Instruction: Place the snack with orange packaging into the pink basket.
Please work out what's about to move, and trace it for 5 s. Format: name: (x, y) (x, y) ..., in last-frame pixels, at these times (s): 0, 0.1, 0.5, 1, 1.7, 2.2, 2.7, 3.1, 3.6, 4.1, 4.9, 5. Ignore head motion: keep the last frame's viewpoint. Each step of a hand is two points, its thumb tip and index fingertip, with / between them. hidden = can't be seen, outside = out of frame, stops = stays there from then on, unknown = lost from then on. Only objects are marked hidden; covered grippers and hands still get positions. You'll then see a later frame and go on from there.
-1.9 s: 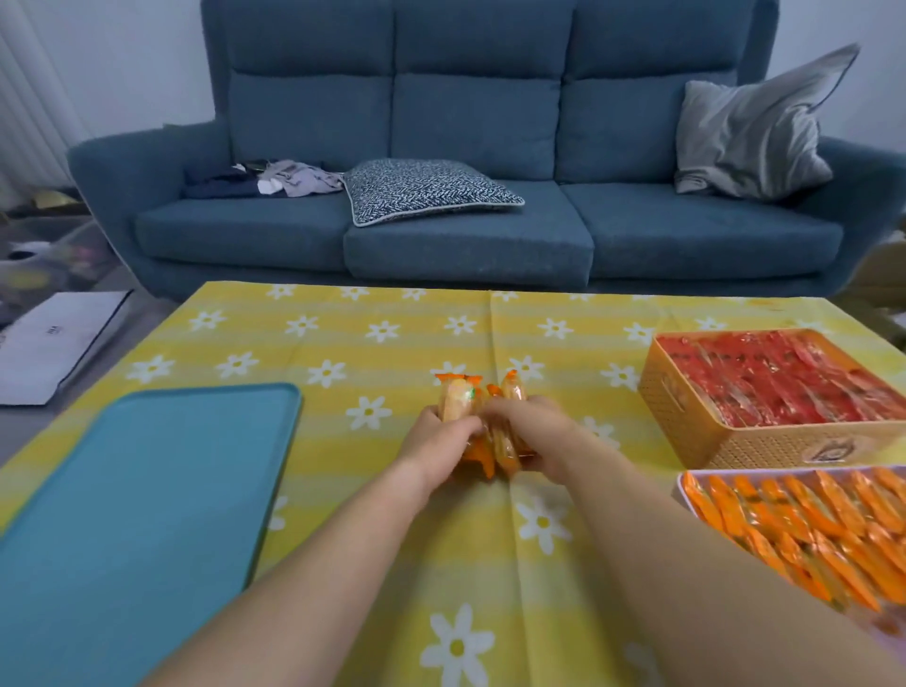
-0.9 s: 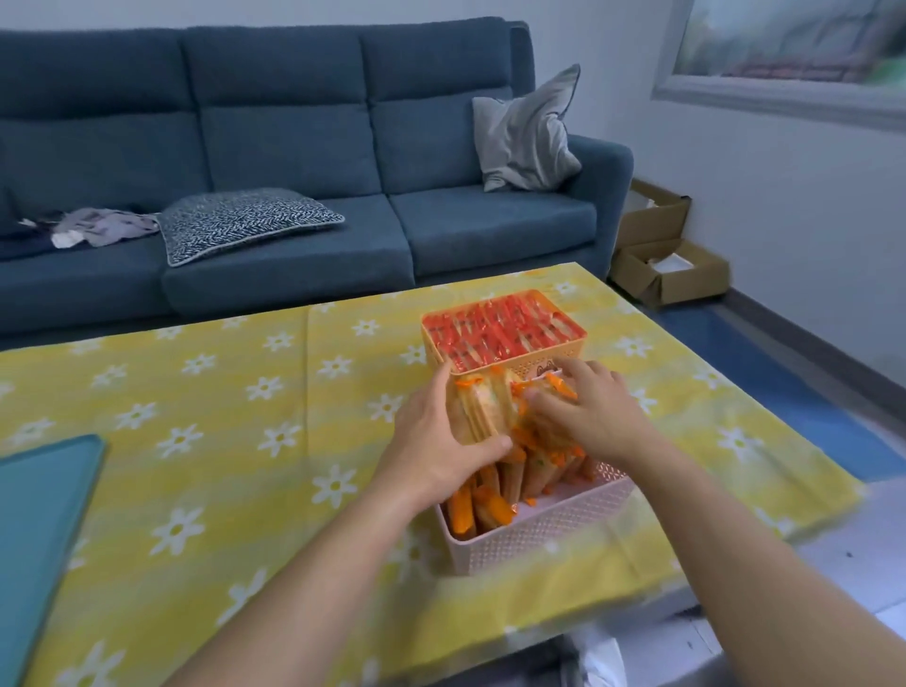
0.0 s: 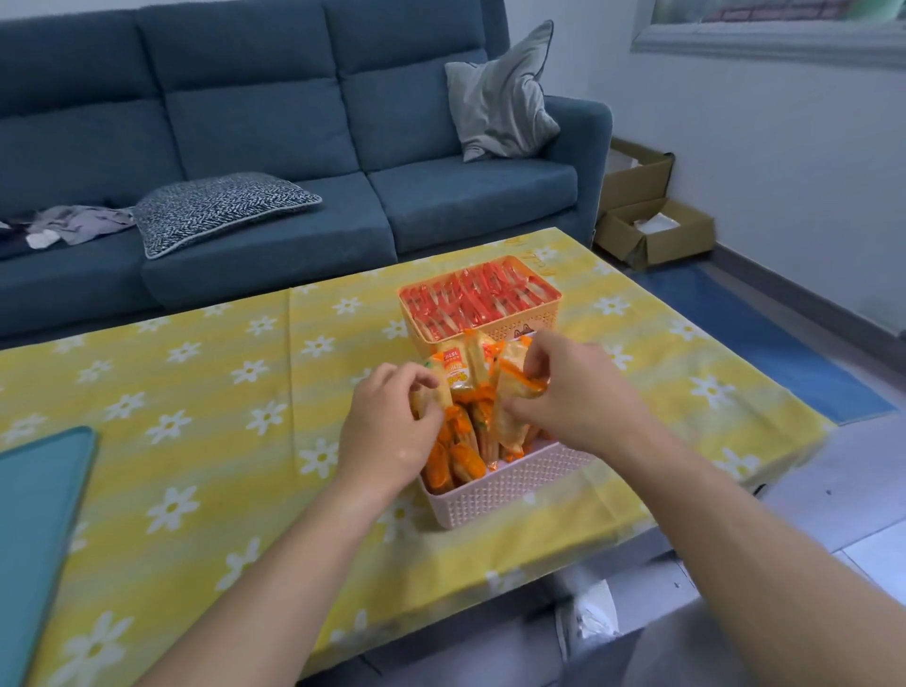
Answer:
orange snack packet: (429, 392) (430, 391) (435, 371) (464, 437) hidden hidden hidden hidden hidden hidden hidden hidden
bunch of orange snack packets: (512, 399) (501, 415) (487, 401) (516, 398) (515, 372) (545, 378) (527, 367) (527, 357) (575, 388) (550, 418) hidden hidden
orange snack packet with red label: (454, 367) (454, 367) (454, 367) (454, 367) (454, 367) (454, 367) (454, 367) (454, 367) (454, 367) (454, 367) (440, 355) (464, 336)
left hand: (437, 395)/(441, 386) (445, 390)/(426, 382) (452, 389)/(418, 361) (473, 434)/(484, 431) (472, 367)/(479, 364) (485, 452)/(516, 450) (542, 411)/(539, 403) (533, 415)/(536, 416) (530, 419)/(544, 428) (512, 405)/(523, 403) (449, 356)/(419, 330) (480, 350)/(451, 317)
right hand: (511, 401)/(529, 380) (500, 415)/(523, 399) (485, 373)/(496, 401) (515, 388)/(526, 361) (524, 374)/(521, 332) (522, 396)/(541, 359) (520, 449)/(543, 447) (508, 358)/(536, 330) (586, 405)/(565, 357) (554, 432)/(522, 409) (537, 319)/(524, 324) (507, 304)/(509, 317)

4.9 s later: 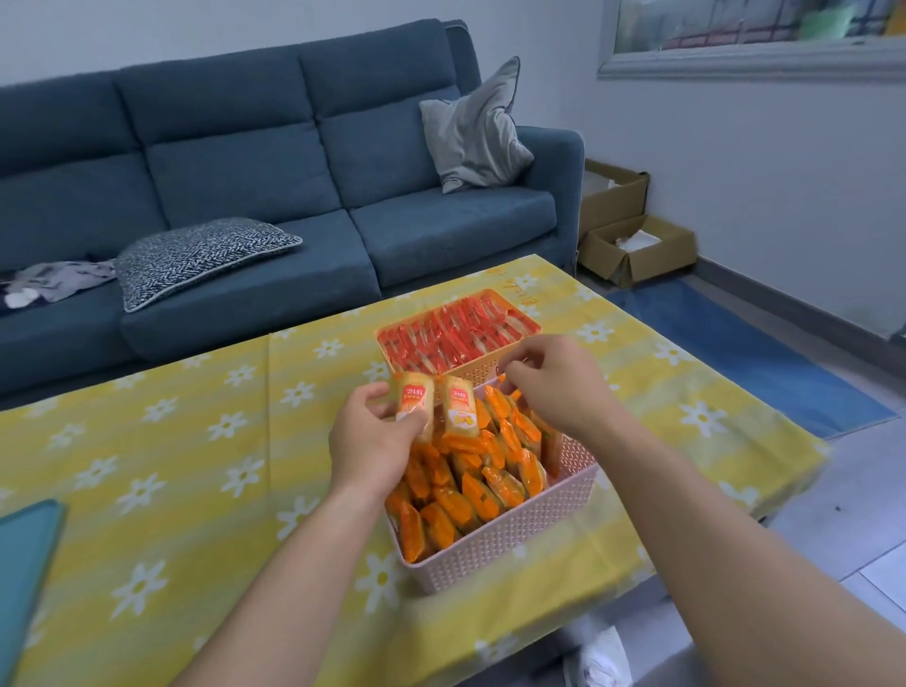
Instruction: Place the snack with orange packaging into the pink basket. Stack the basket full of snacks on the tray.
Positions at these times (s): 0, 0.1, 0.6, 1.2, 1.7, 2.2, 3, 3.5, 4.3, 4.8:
pink basket: (488, 496) (488, 496) (488, 496) (488, 496) (488, 496) (488, 496) (472, 479) (228, 519) outside outside
orange snack packet with red label: (413, 404) (433, 386) (563, 433) (541, 430) hidden hidden hidden hidden hidden hidden
orange snack packet with red label: (459, 409) (459, 409) (464, 401) (471, 392) (578, 396) (568, 442) hidden hidden hidden hidden
left hand: (423, 405)/(391, 379) (452, 399)/(419, 367) (479, 405)/(488, 394) (496, 411)/(457, 363) (582, 417)/(557, 372) (536, 443)/(548, 435) (388, 489)/(393, 501) (77, 565)/(97, 550) outside outside
right hand: (510, 362)/(496, 368) (476, 351)/(480, 362) (568, 454)/(554, 401) (542, 466)/(557, 468) (573, 370)/(570, 357) (582, 455)/(566, 429) (532, 398)/(532, 385) (322, 466)/(310, 437) outside outside/(4, 530)

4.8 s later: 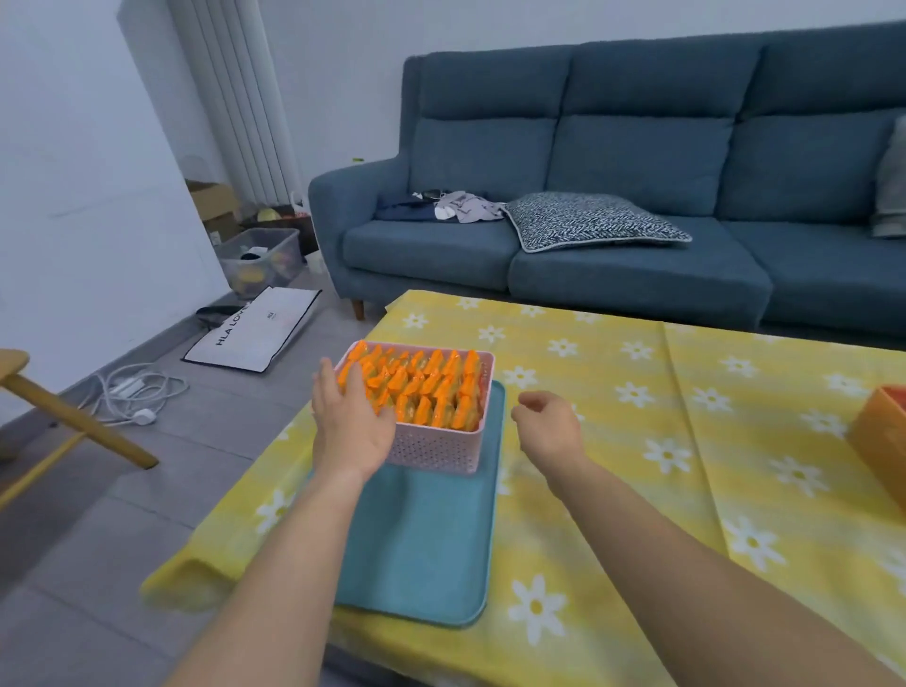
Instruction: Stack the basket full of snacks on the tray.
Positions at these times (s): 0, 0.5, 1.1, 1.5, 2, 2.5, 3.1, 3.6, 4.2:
orange basket of red snacks: (883, 442) (883, 442) outside (884, 476) (771, 483) (526, 474) (388, 493) (398, 484) (390, 491)
left hand: (383, 404)/(353, 361) (742, 451)/(724, 419) outside outside (773, 461)/(782, 467) (461, 459)/(463, 478) (290, 478)/(281, 503) (347, 393)/(359, 421) (349, 398)/(332, 405)
right hand: (519, 412)/(521, 397) outside outside outside outside (708, 495)/(719, 523) (473, 476)/(488, 491) (464, 414)/(464, 429) (470, 436)/(477, 436)

